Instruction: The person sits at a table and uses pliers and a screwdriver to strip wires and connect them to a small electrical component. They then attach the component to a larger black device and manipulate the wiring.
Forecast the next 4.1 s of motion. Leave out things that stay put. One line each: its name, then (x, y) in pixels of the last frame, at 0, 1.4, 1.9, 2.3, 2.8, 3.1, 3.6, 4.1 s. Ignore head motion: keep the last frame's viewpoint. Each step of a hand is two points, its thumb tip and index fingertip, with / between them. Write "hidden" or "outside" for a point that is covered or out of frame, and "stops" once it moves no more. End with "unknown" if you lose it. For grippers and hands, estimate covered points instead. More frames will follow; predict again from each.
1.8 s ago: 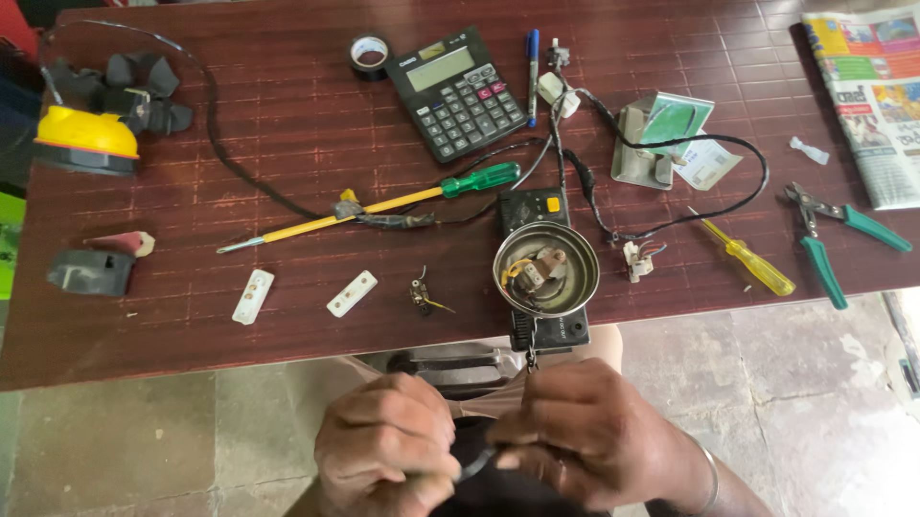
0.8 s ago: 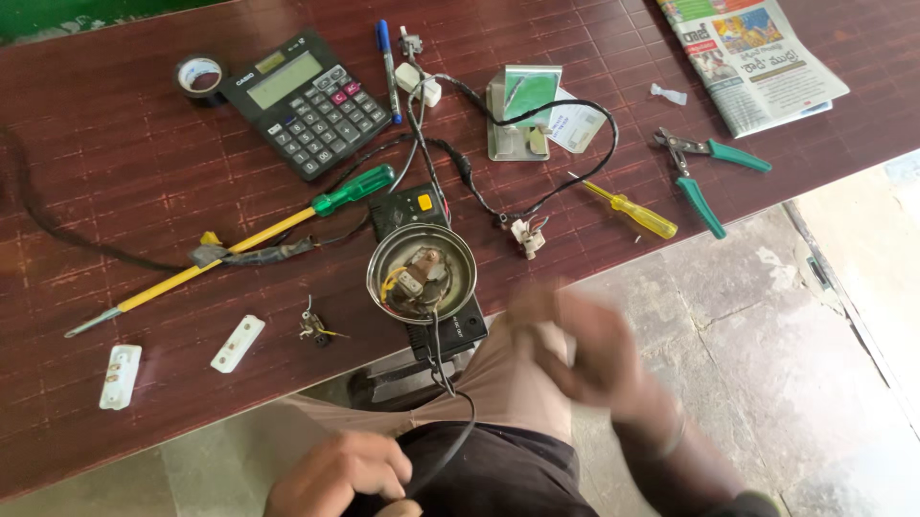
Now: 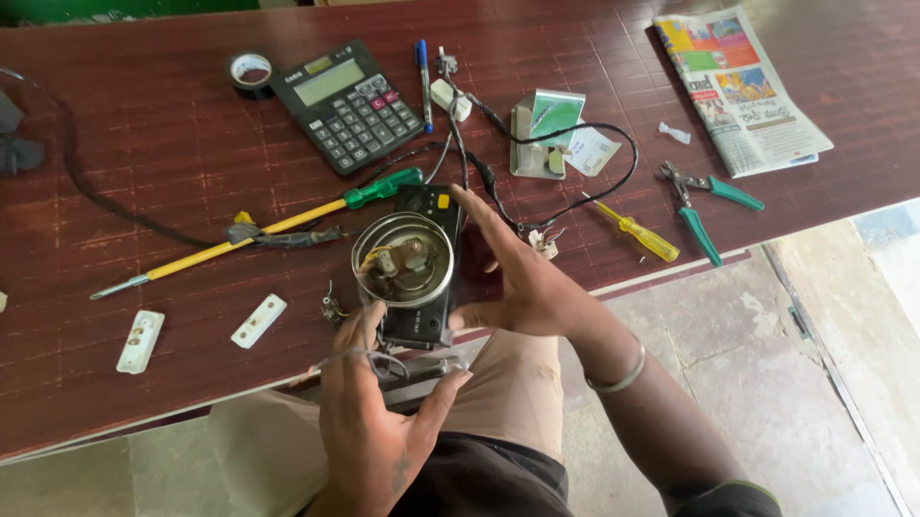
black device with round metal bell and attached wires: (417, 267) (451, 285) (451, 286) (434, 322) (518, 255) (549, 264) (500, 277) (402, 275)
left hand: (460, 369)/(368, 306) (458, 378)/(405, 323) (453, 360)/(405, 320) (483, 357)/(442, 306) (520, 294)/(528, 213) (552, 286)/(562, 220) (515, 315)/(502, 231) (426, 325)/(389, 240)
right hand: (454, 330)/(461, 185) (497, 267)/(506, 203) (492, 262)/(499, 199) (481, 282)/(460, 261) (487, 280)/(471, 257) (522, 293)/(511, 275) (508, 316)/(513, 230) (460, 316)/(456, 242)

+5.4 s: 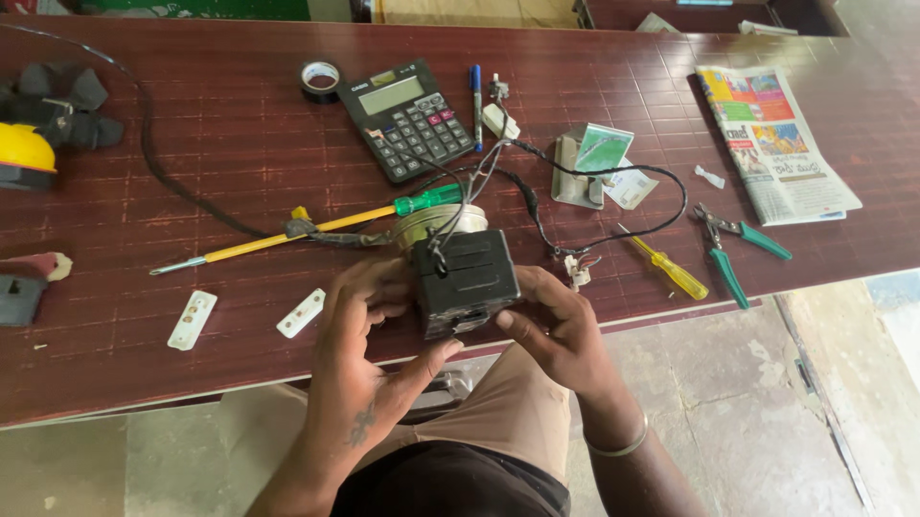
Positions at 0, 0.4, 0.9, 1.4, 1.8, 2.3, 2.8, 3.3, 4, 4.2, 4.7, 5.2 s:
black device with round metal bell and attached wires: (460, 273) (455, 274) (455, 275) (458, 273) (456, 271) (471, 274) (488, 282) (464, 351) (394, 383) (380, 365) (429, 322) (448, 323)
small electrical component with yellow wire: hidden hidden (369, 315) (347, 283) stops
left hand: (457, 345)/(405, 262) (447, 342)/(405, 274) (379, 335)/(360, 297) (367, 319)/(345, 275) (446, 331)/(406, 260) (474, 335)/(423, 270) (487, 337)/(433, 276) (452, 362)/(394, 282) (325, 368)/(309, 312) (338, 352)/(336, 302) (470, 365)/(456, 333) (489, 364)/(476, 326)
right hand: (501, 318)/(494, 277) (506, 324)/(498, 283) (509, 322)/(502, 284) (504, 319)/(502, 286) (496, 322)/(496, 276) (492, 326)/(493, 285) (506, 329)/(501, 304) (507, 328)/(503, 277) (585, 230)/(560, 183) (652, 242)/(631, 207) (642, 303)/(627, 294) (529, 325)/(530, 303)

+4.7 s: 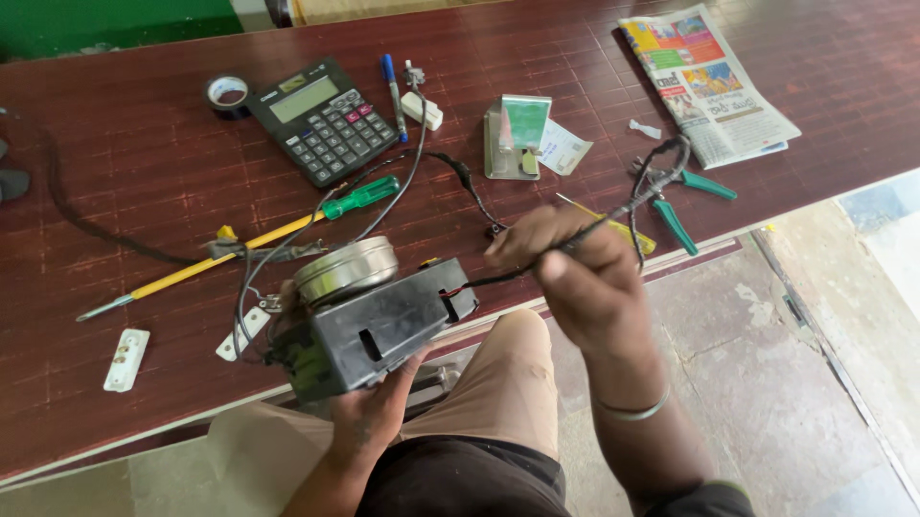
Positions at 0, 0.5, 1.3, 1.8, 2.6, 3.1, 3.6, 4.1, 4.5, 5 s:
black device with round metal bell and attached wires: (374, 319) (389, 317) (409, 295) (403, 302) stops
left hand: (423, 354)/(403, 326) (440, 350)/(422, 315) (367, 360)/(337, 303) (358, 368)/(317, 313) (308, 347)/(293, 312) (309, 354)/(306, 341) (311, 344)/(303, 330) (328, 363)/(328, 342) (343, 358)/(346, 327) (329, 368)/(322, 352)
right hand: (551, 265)/(535, 258) (466, 305)/(463, 283) (473, 306)/(454, 270) (468, 312)/(452, 278) (471, 315)/(463, 277) (470, 316)/(464, 254) stops

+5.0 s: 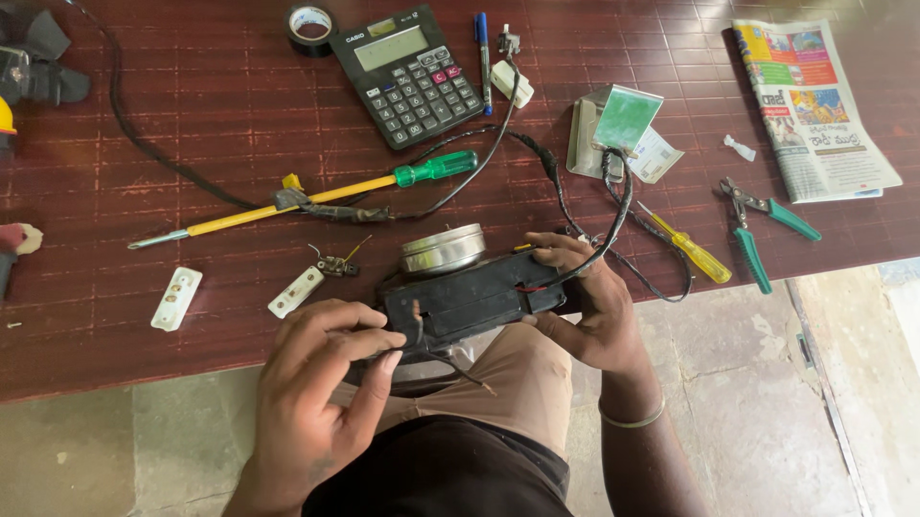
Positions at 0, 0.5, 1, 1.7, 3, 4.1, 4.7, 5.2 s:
black device with round metal bell and attached wires: (467, 293) (466, 293) (465, 298) (467, 300) (425, 309) (425, 309) (425, 309) (407, 330)
small electrical component with yellow wire: (335, 266) (335, 266) (335, 266) (335, 266) (345, 272) (424, 322) (405, 303) (399, 300)
left hand: (394, 352)/(391, 334) (336, 340)/(333, 321) (346, 323)/(329, 286) (351, 325)/(336, 296) (359, 295)/(315, 257) (423, 342)/(402, 313) (411, 341)/(392, 303) (401, 337)/(383, 289)
right hand: (528, 317)/(543, 257) (527, 314)/(543, 253) (525, 314)/(544, 254) (528, 317)/(549, 250) (566, 344)/(616, 265) (453, 337)/(445, 299) (412, 326)/(401, 273) (405, 325)/(399, 275)

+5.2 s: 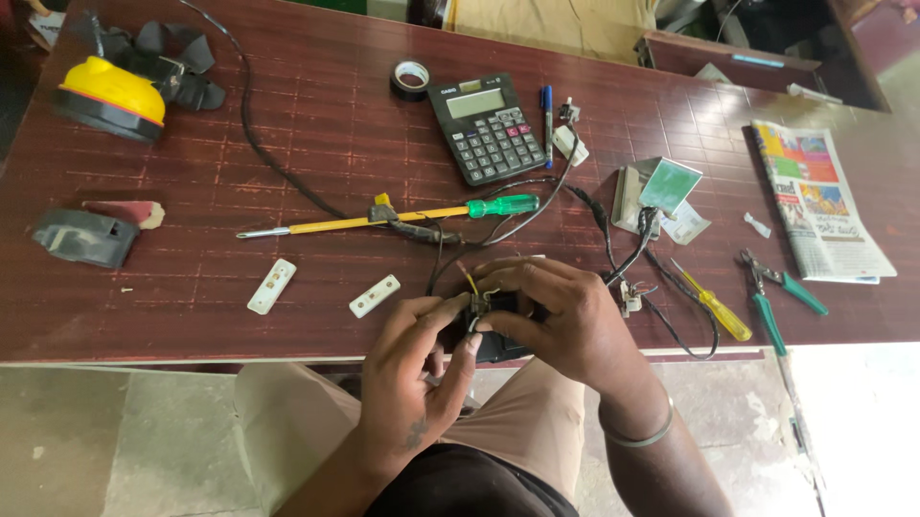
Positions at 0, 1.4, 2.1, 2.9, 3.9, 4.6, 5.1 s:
black device with round metal bell and attached wires: (503, 323) (489, 330) (499, 334) (501, 337) (524, 309) (525, 305) (523, 313)
small electrical component with yellow wire: (479, 304) (484, 300) (481, 296) (478, 297) (495, 346) (486, 370) (607, 341)
left hand: (473, 339)/(464, 294) (494, 369)/(460, 286) (468, 313)/(475, 281) (480, 323)/(479, 271) (477, 362)/(475, 319) (472, 381)/(475, 347) (481, 370)/(459, 289)
right hand: (481, 327)/(483, 282) (484, 324)/(490, 278) (499, 305)/(491, 284) (492, 311)/(489, 284) (489, 367)/(508, 359) (473, 390)/(495, 382) (613, 358)/(630, 349)

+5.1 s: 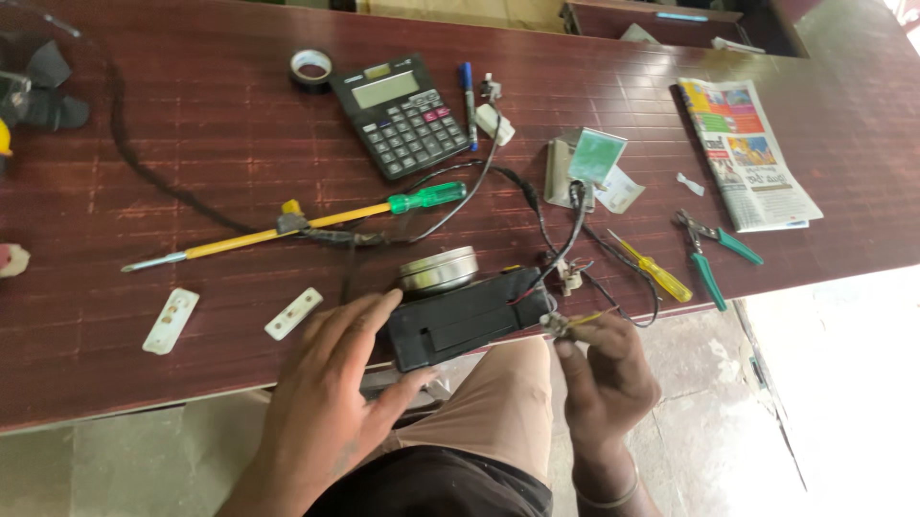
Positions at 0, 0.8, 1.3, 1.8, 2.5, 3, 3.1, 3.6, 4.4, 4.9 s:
black device with round metal bell and attached wires: (460, 310) (475, 299) (471, 299) (474, 307) (488, 310) (490, 302) stops
small electrical component with yellow wire: (555, 325) (580, 374) (578, 363) (591, 323) (536, 297) (544, 292) stops
left hand: (423, 374)/(389, 293) (416, 347)/(414, 306) (404, 335)/(396, 307) (440, 348)/(392, 300) (444, 357)/(388, 320) (548, 455)/(538, 419) (556, 430)/(545, 361) (578, 384)/(541, 297) (553, 375)/(549, 293) (554, 382)/(552, 300)
right hand: (562, 341)/(578, 330) (588, 391)/(598, 383) (586, 379)/(598, 376) (598, 335)/(608, 337) (550, 314)/(560, 302) (563, 307)/(566, 292) (562, 307)/(568, 290) (566, 307)/(570, 289) (573, 308)/(585, 305) (564, 303)/(577, 294)

